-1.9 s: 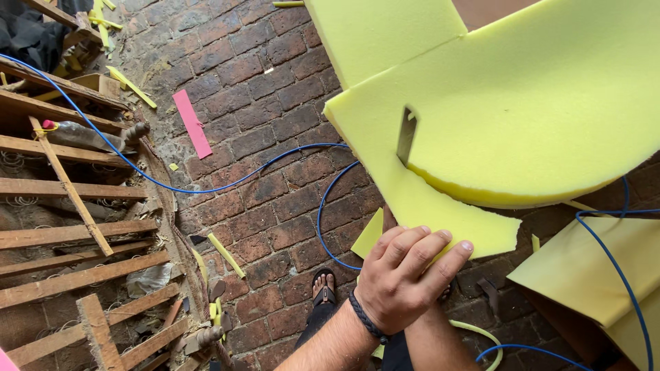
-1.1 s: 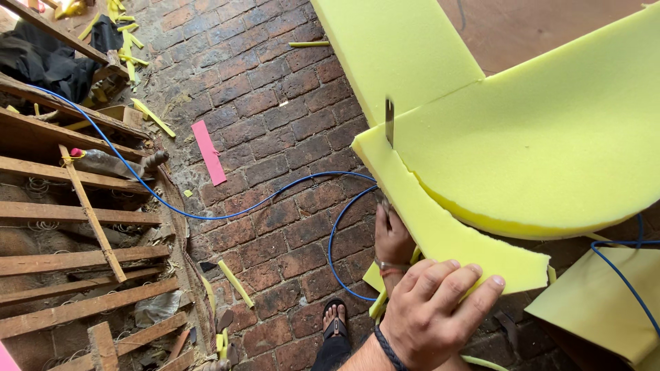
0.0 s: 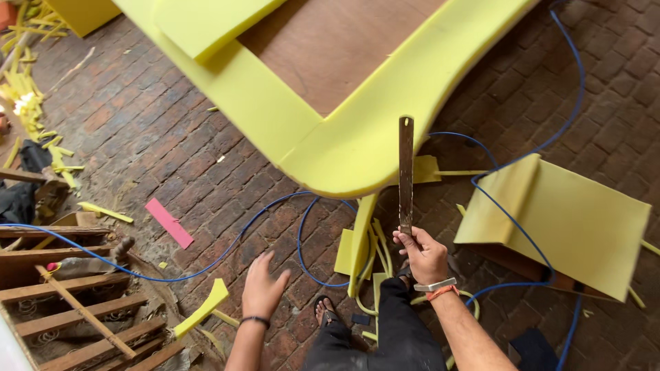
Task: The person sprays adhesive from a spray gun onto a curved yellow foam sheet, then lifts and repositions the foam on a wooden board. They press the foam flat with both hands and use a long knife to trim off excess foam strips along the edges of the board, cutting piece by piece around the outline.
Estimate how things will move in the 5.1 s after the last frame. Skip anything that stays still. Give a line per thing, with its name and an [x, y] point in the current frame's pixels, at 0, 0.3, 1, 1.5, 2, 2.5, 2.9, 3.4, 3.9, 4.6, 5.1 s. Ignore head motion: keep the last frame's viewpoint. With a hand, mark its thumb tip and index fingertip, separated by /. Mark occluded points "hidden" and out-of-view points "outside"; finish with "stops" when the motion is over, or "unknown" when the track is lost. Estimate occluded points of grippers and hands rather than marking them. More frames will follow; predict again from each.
long metal knife blade: [405, 177] [473, 170] [461, 132] [518, 105] [555, 73] outside outside outside outside [524, 20] outside
left hand: [289, 270]/[271, 250] [400, 190]/[385, 153] [391, 188]/[383, 144] [421, 156]/[407, 126] [469, 98]/[458, 71] [547, 1]/outside outside outside outside outside [510, 9]/outside
right hand: [403, 234]/[402, 227] [449, 234]/[446, 227] [460, 198]/[453, 195] [499, 164]/[490, 164] [538, 126]/[527, 127] [560, 39]/[550, 40] [553, 14]/[543, 18] [547, 12]/[534, 18] [542, 17]/[525, 25] [512, 45]/[500, 51] [513, 37]/[499, 47]

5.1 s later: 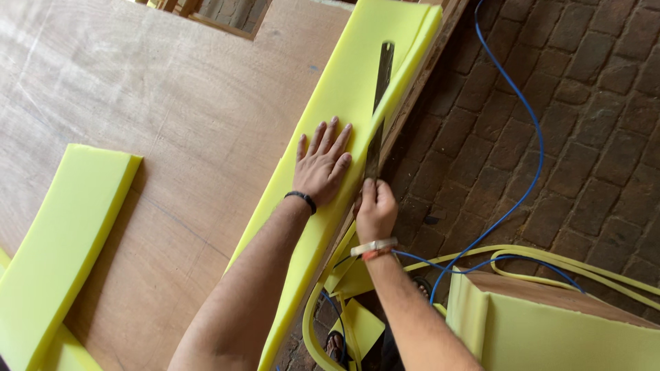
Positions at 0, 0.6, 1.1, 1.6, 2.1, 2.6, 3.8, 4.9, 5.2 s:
long metal knife blade: [378, 113] [350, 214] [344, 202] [329, 245] [310, 302] [300, 306] outside outside outside
left hand: [348, 154]/[347, 125] [326, 201]/[326, 169] [315, 229]/[315, 196] [299, 265]/[300, 231] [277, 308]/[276, 274] [276, 333]/[277, 298] outside outside outside
right hand: [365, 191]/[357, 201] [344, 270]/[337, 273] [335, 277]/[327, 286] [320, 315]/[313, 325] [303, 359]/[297, 364] outside outside outside outside

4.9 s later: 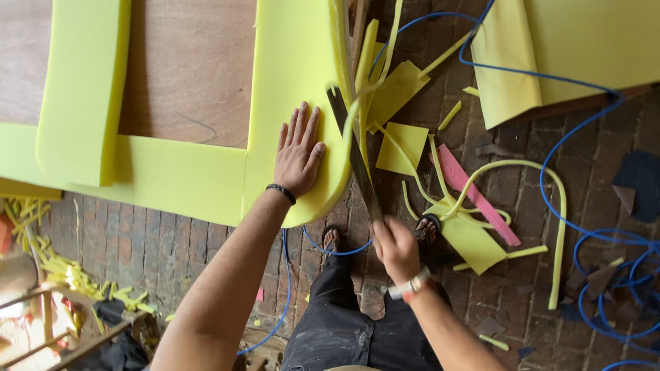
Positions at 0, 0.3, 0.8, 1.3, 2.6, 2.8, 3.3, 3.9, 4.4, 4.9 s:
long metal knife blade: [355, 157] [364, 151] [351, 221] [356, 198] [278, 235] [313, 223] [251, 234] [246, 227] [240, 230] [213, 230]
left hand: [323, 142]/[314, 107] [330, 152]/[325, 115] [328, 179]/[332, 137] [315, 193]/[328, 158] [268, 225]/[293, 215] [268, 227]/[292, 216] [211, 222]/[230, 211] [166, 205]/[187, 193] [171, 204]/[191, 194] [172, 205]/[192, 195]
right hand: [376, 217]/[371, 226] [365, 233]/[360, 243] [344, 264]/[338, 268] [320, 259]/[315, 257] [245, 250]/[237, 245] [250, 243]/[241, 238] [209, 244]/[213, 237] [197, 234]/[191, 228] [202, 230]/[199, 225] [181, 231]/[180, 221]

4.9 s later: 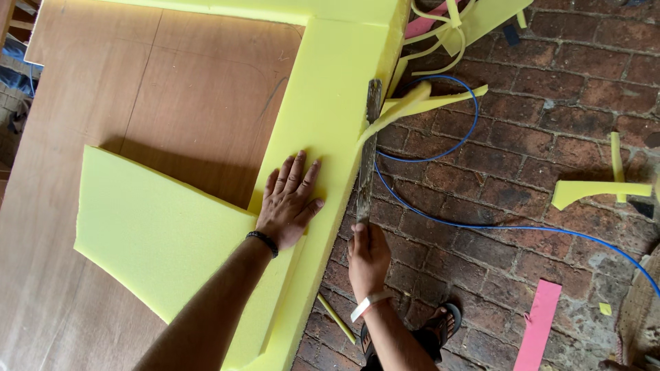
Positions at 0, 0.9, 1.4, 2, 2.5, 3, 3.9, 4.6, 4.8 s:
long metal knife blade: [368, 155] [352, 159] [335, 239] [326, 243] [314, 315] [300, 370] [285, 367] outside outside
left hand: [322, 199]/[315, 159] [324, 195]/[317, 156] [314, 178]/[315, 147] [288, 284]/[277, 238] [270, 360]/[252, 321] outside/[247, 353] [267, 369]/[253, 330] outside outside
right hand: [361, 207]/[349, 213] [348, 254]/[335, 264] [332, 307]/[319, 315] [322, 335]/[311, 342] outside outside outside outside outside

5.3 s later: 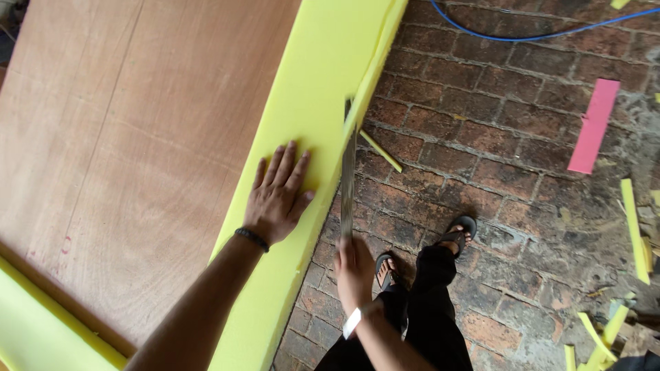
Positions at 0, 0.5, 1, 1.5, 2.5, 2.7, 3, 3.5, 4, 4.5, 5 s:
long metal knife blade: [348, 172] [342, 152] [313, 254] [306, 290] [291, 318] [287, 334] outside [280, 359] outside outside outside
left hand: [313, 191]/[305, 150] [303, 225]/[292, 186] [274, 291]/[262, 252] [280, 277]/[268, 239] outside/[237, 331] outside/[238, 332] [249, 370]/[240, 332] outside outside outside outside
right hand: [345, 232]/[334, 241] [338, 242]/[329, 253] [308, 319]/[310, 308] [309, 341]/[299, 348] outside outside outside outside outside outside outside

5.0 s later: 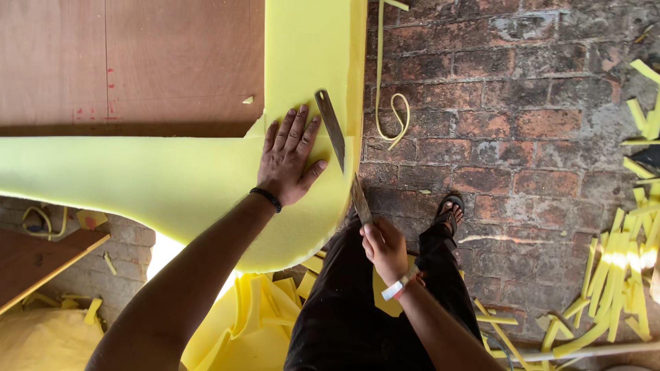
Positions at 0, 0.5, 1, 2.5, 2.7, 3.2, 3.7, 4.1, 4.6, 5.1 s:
long metal knife blade: [343, 159] [359, 211] [346, 235] [311, 274] [331, 247] [294, 270] [271, 278] [252, 276] [251, 267] [214, 243]
left hand: [325, 161]/[315, 116] [335, 173]/[325, 129] [330, 165]/[321, 124] [305, 228]/[329, 189] [281, 230]/[307, 198] [291, 231]/[317, 198] [234, 238]/[268, 221] [238, 241]/[268, 227] [198, 222]/[227, 205] [193, 205]/[220, 190]
right hand: [372, 236]/[368, 246] [363, 282]/[361, 282] [351, 293]/[342, 300] [292, 314]/[281, 316] [290, 299]/[278, 304] [257, 295]/[248, 295] [234, 286]/[228, 280] [216, 276]/[207, 272] [203, 265]/[198, 260] [175, 243]/[172, 237]

